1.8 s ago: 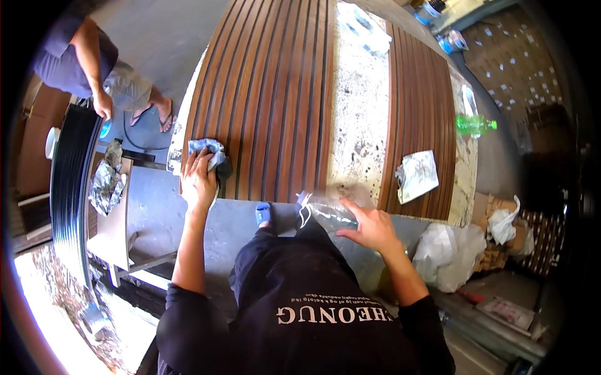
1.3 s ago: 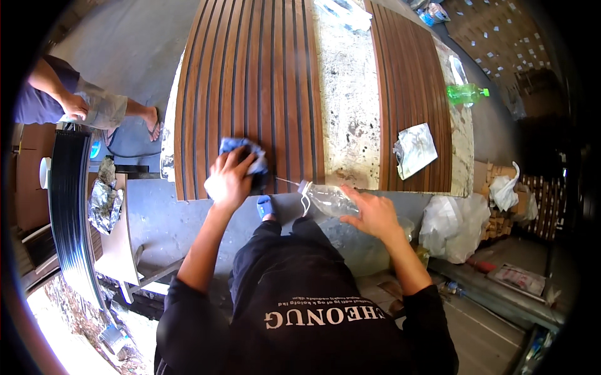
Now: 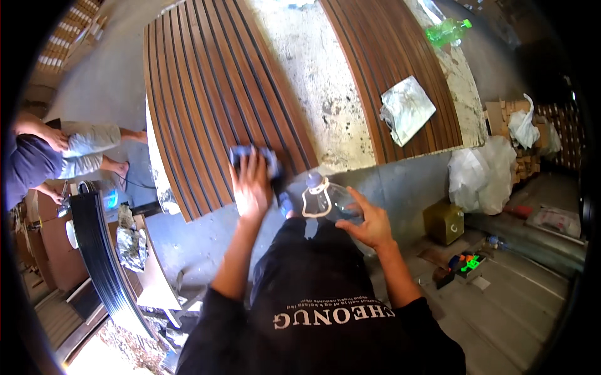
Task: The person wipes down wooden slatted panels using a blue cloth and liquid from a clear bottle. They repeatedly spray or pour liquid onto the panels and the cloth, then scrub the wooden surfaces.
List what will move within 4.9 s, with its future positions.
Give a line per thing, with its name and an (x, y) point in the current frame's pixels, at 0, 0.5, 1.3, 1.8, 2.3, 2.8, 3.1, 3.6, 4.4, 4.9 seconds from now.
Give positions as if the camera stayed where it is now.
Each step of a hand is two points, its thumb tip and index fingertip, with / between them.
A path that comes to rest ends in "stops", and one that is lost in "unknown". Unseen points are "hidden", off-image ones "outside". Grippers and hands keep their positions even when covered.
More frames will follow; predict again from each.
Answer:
blue cloth: (255, 166) (225, 112) (202, 200) (171, 208) (178, 209) (190, 211) (180, 215) (206, 200) (178, 209) (170, 182)
clear plastic bottle with white handle: (342, 206) (336, 206) (288, 220) (279, 200) (254, 158) (237, 149) (228, 151) (223, 154) (193, 144) (196, 158)
left hand: (260, 176)/(259, 156) (236, 126)/(236, 103) (214, 214)/(210, 193) (174, 228)/(169, 219) (196, 211)/(188, 202) (194, 206)/(188, 205) (180, 211)/(177, 211) (217, 201)/(213, 199) (189, 212)/(182, 204) (174, 170)/(172, 161)
right hand: (337, 226)/(351, 187) (332, 223)/(345, 183) (307, 232)/(305, 192) (304, 205)/(283, 166) (270, 163)/(245, 145) (255, 153)/(230, 141) (254, 152)/(227, 140) (249, 150)/(223, 138) (215, 142)/(193, 129) (229, 162)/(213, 139)

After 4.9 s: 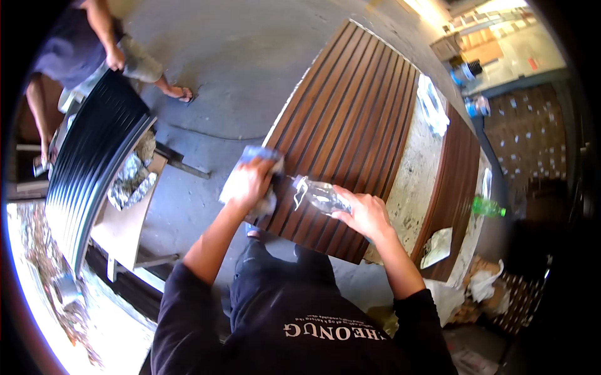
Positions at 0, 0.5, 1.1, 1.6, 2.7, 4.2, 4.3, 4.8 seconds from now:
blue cloth: (254, 178) (254, 165) (267, 143) (260, 196) (288, 159) (282, 219) (271, 235) (249, 183)
clear plastic bottle with white handle: (338, 203) (389, 203) (434, 204) (443, 207) stops
wooden slatted panel: (346, 136) (346, 136) (346, 136) (346, 136) (333, 153) (338, 146) (336, 149) (327, 152)
left hand: (268, 172)/(273, 164) (263, 159)/(271, 147) (278, 139)/(281, 129) (267, 198)/(276, 178) (298, 146)/(297, 124) (298, 229)/(293, 198) (282, 242)/(282, 218) (250, 168)/(260, 151)
right hand: (336, 215)/(336, 187) (376, 222)/(393, 198) (422, 210)/(436, 217) (358, 180)/(382, 172) (360, 182)/(383, 171) (358, 188)/(378, 173) (356, 194)/(374, 176) (343, 185)/(364, 168)

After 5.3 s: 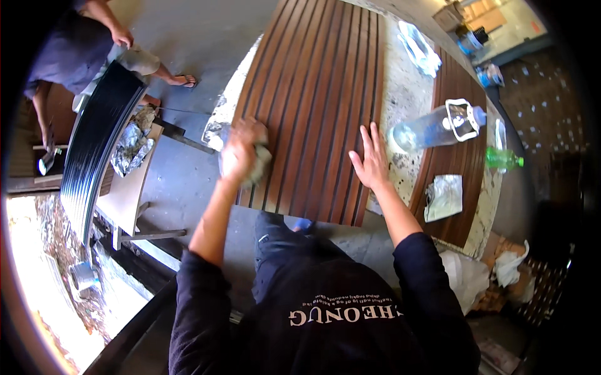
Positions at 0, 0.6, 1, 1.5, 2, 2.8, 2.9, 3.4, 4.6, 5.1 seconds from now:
blue cloth: (246, 155) (276, 105) (290, 203) (318, 148) (311, 210) (204, 173) (278, 202) (228, 178) (323, 146) (350, 79)
wooden slatted panel: (315, 103) (310, 112) (311, 109) (307, 126) (292, 119) (304, 126) (299, 126) (300, 124) (309, 80) (309, 80)
left hand: (248, 144)/(257, 129) (296, 105)/(300, 81) (303, 217)/(314, 189) (336, 153)/(338, 143) (331, 212)/(333, 207) (220, 162)/(219, 164) (287, 196)/(287, 195) (231, 173)/(228, 169) (343, 140)/(345, 137) (369, 77)/(369, 76)
right hand: (351, 153)/(365, 127) (367, 160)/(376, 142) (368, 157)/(376, 140) (372, 156)/(377, 141) (342, 152)/(339, 133) (346, 149)/(343, 132) (345, 149)/(343, 131) (347, 150)/(351, 131) (360, 157)/(376, 135) (339, 166)/(366, 139)

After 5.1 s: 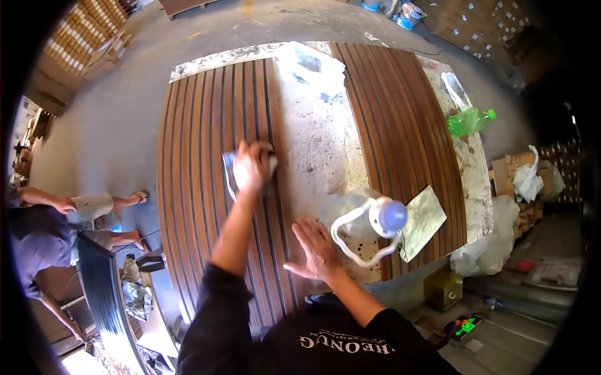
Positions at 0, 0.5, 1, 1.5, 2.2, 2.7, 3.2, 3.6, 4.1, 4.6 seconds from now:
blue cloth: (249, 169) (260, 230) (229, 287) (237, 227) (254, 211) (246, 167) (255, 189) (252, 173) (250, 220) (249, 171)
clear plastic bottle with white handle: (357, 220) (357, 220) (357, 195) (355, 215) (347, 169) (343, 152) (342, 151) (340, 147) (344, 158) (342, 165)
left hand: (265, 151)/(265, 149) (279, 221)/(279, 215) (204, 273)/(218, 257) (239, 229)/(226, 206) (268, 223)/(270, 196) (259, 176)/(261, 150) (266, 201)/(273, 177) (264, 188)/(271, 162) (261, 235)/(268, 213) (264, 182)/(268, 158)
right hand: (288, 263)/(297, 224) (288, 254)/(297, 220) (333, 199)/(385, 161) (338, 218)/(336, 182) (334, 180)/(317, 156) (333, 170)/(317, 142) (327, 170)/(318, 139) (323, 164)/(317, 133) (334, 181)/(319, 151) (332, 185)/(318, 156)

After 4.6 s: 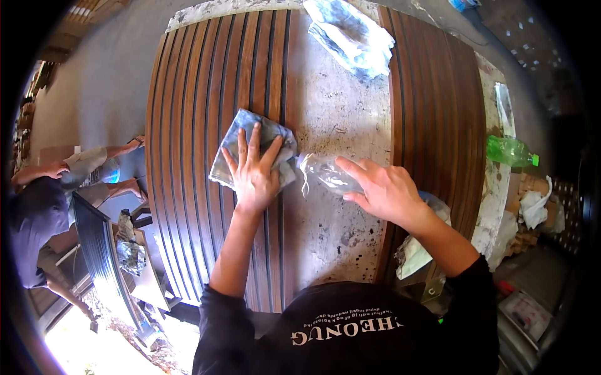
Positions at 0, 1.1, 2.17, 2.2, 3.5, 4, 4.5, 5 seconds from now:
blue cloth: (254, 152) (255, 190) (255, 245) (254, 245) (247, 202) (256, 228) (254, 217) (253, 198)
clear plastic bottle with white handle: (366, 186) (354, 213) (347, 240) (346, 240) (337, 250) (327, 277) (324, 286) (326, 286)
left hand: (269, 166)/(279, 139) (269, 201)/(279, 178) (269, 248)/(277, 230) (269, 256)/(277, 240) (258, 219)/(274, 201) (265, 243)/(281, 230) (263, 226)/(281, 213) (264, 207)/(281, 192)
right hand: (348, 195)/(340, 160) (341, 228)/(339, 188) (338, 251)/(335, 216) (338, 254)/(335, 218) (322, 258)/(331, 226) (317, 282)/(328, 255) (314, 294)/(325, 270) (315, 294)/(327, 269)

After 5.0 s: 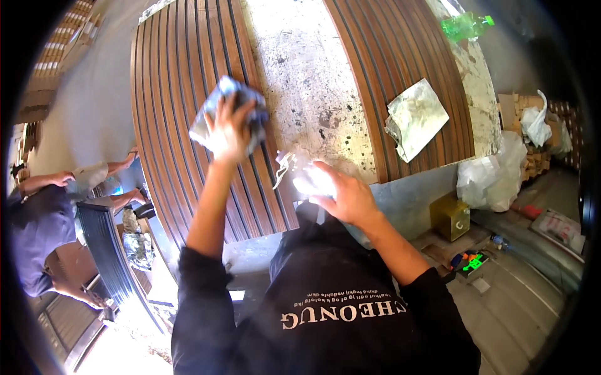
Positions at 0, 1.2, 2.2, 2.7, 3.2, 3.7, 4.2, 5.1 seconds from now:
blue cloth: (228, 116) (231, 181) (233, 135) (238, 172) (248, 194) (242, 163) (242, 171) (262, 228)
clear plastic bottle with white handle: (323, 184) (322, 199) (320, 207) (329, 181) (343, 145) (336, 125) (338, 139) (336, 163)
left hand: (242, 125)/(253, 103) (240, 195)/(252, 177) (245, 153)/(259, 132) (250, 189)/(263, 170) (261, 210)/(271, 188) (259, 172)/(262, 147) (264, 179)/(263, 154) (285, 238)/(283, 213)
right hand: (314, 198)/(317, 163) (315, 208)/(320, 176) (313, 217)/(317, 185) (322, 192)/(321, 159) (326, 156)/(303, 129) (326, 137)/(303, 119) (332, 154)/(306, 135) (337, 175)/(307, 164)

